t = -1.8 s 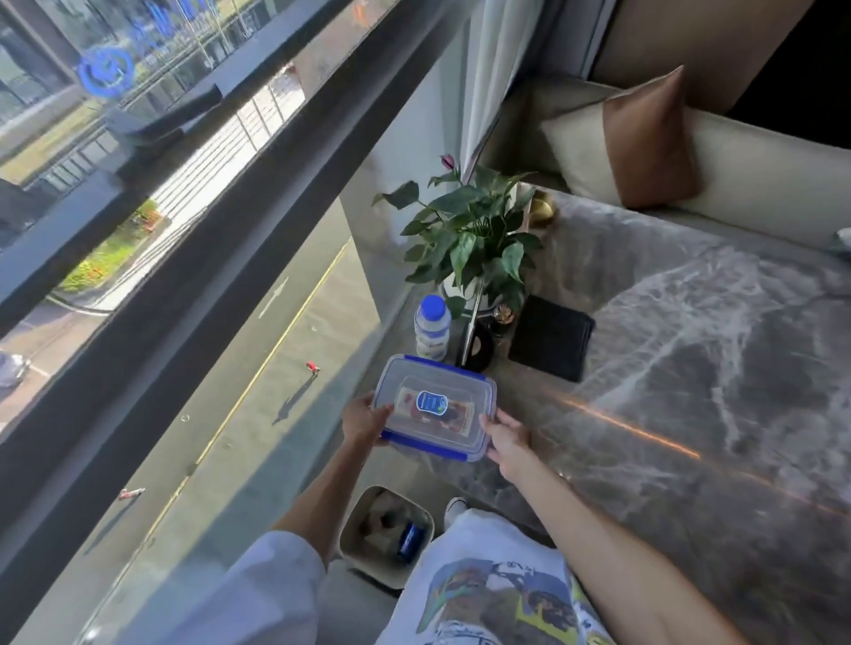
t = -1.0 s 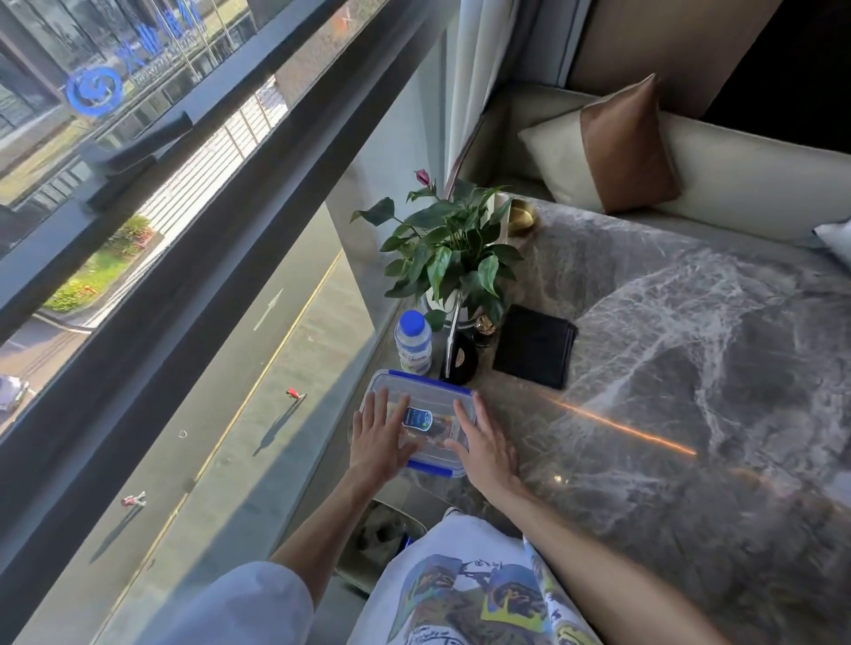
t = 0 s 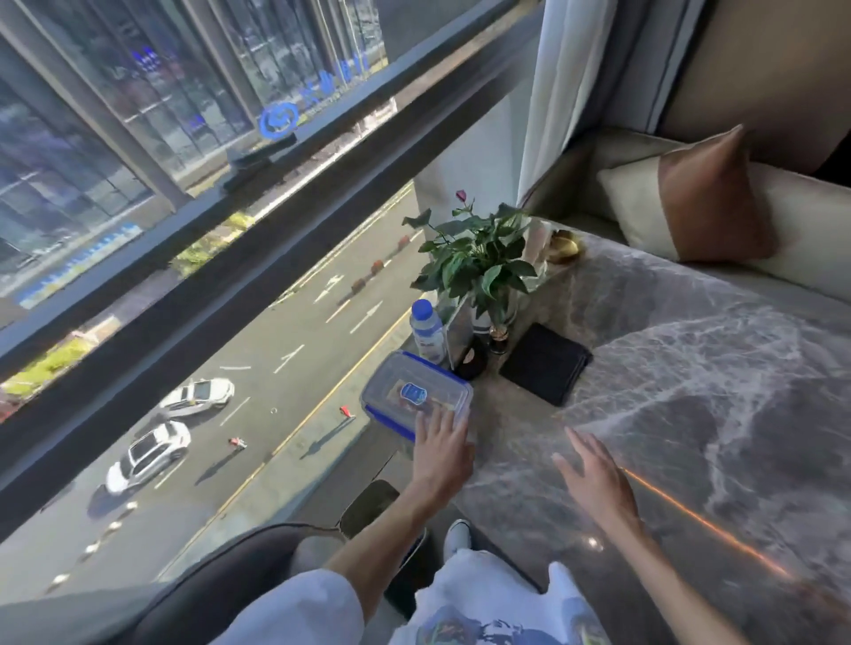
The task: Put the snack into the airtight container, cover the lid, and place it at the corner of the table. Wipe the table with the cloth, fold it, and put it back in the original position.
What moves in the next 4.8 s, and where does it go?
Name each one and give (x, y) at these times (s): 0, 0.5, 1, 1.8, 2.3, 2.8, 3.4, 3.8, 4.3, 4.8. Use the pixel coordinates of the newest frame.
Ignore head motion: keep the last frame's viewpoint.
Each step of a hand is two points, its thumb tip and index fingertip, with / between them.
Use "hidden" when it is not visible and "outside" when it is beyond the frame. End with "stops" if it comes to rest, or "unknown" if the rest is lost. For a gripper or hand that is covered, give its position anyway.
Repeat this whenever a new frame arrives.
dark folded cloth: (545, 363) (545, 363) (548, 360) (609, 358) (849, 605) outside outside outside outside outside
left hand: (473, 442)/(466, 411) (552, 405)/(539, 402) (524, 355)/(510, 353) (610, 383)/(612, 377) outside outside outside (727, 588)/(690, 546) (722, 596)/(689, 545) (713, 591)/(691, 543)
right hand: (557, 457)/(569, 427) (626, 449)/(637, 433) (542, 386)/(550, 370) (649, 362)/(608, 367) outside/(831, 593) outside outside outside outside outside

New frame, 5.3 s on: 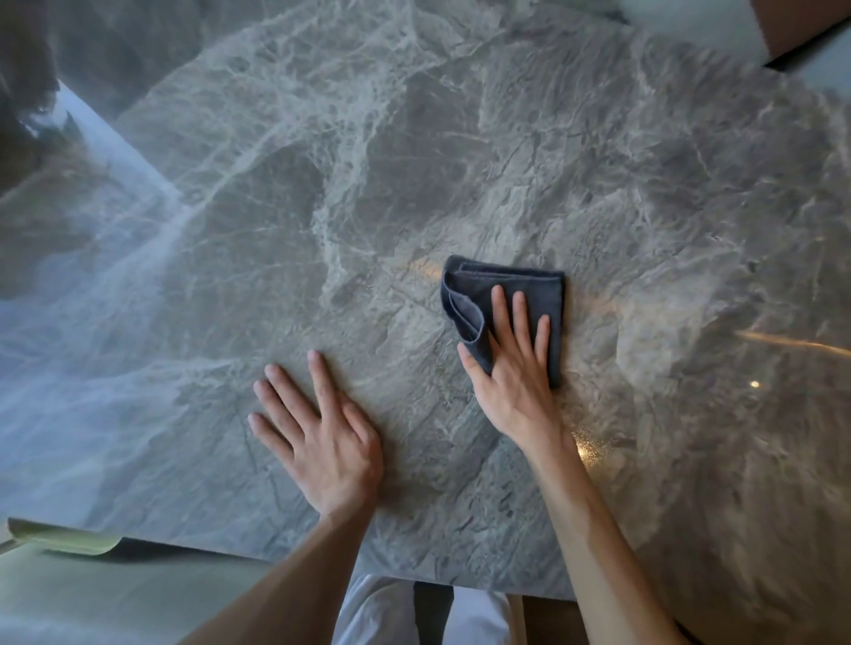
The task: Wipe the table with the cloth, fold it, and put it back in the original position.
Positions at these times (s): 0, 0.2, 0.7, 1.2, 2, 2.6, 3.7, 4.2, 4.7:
dark folded cloth: (505, 319) (498, 323) (451, 311) (459, 386) (499, 422) (568, 278) (578, 405) (632, 336) (626, 294)
right hand: (463, 347)/(485, 295) (437, 370)/(466, 302) (402, 318)/(426, 273) (418, 404)/(431, 351) (456, 440)/(472, 386) (516, 265)/(548, 238) (541, 416)/(548, 370) (591, 319)/(617, 286) (585, 274)/(614, 251)

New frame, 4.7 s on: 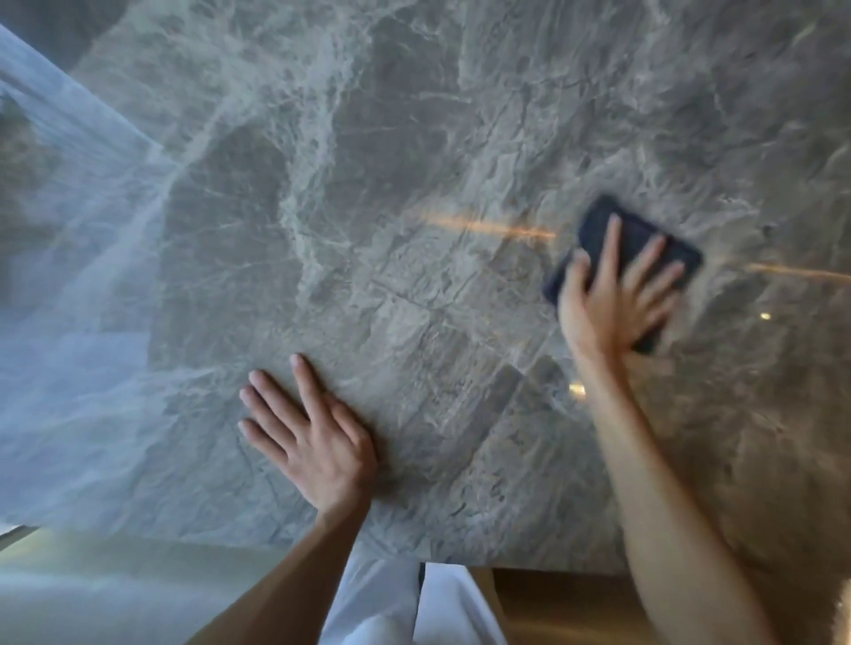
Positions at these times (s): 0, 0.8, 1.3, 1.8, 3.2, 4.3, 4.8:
dark folded cloth: (622, 274) (442, 329) outside (39, 591) outside outside outside
left hand: (327, 405)/(286, 366) (323, 403)/(288, 363) (223, 455)/(140, 412) outside outside outside outside
right hand: (578, 254)/(612, 224) (406, 352)/(397, 306) outside/(296, 644) (59, 404)/(36, 501) outside outside outside

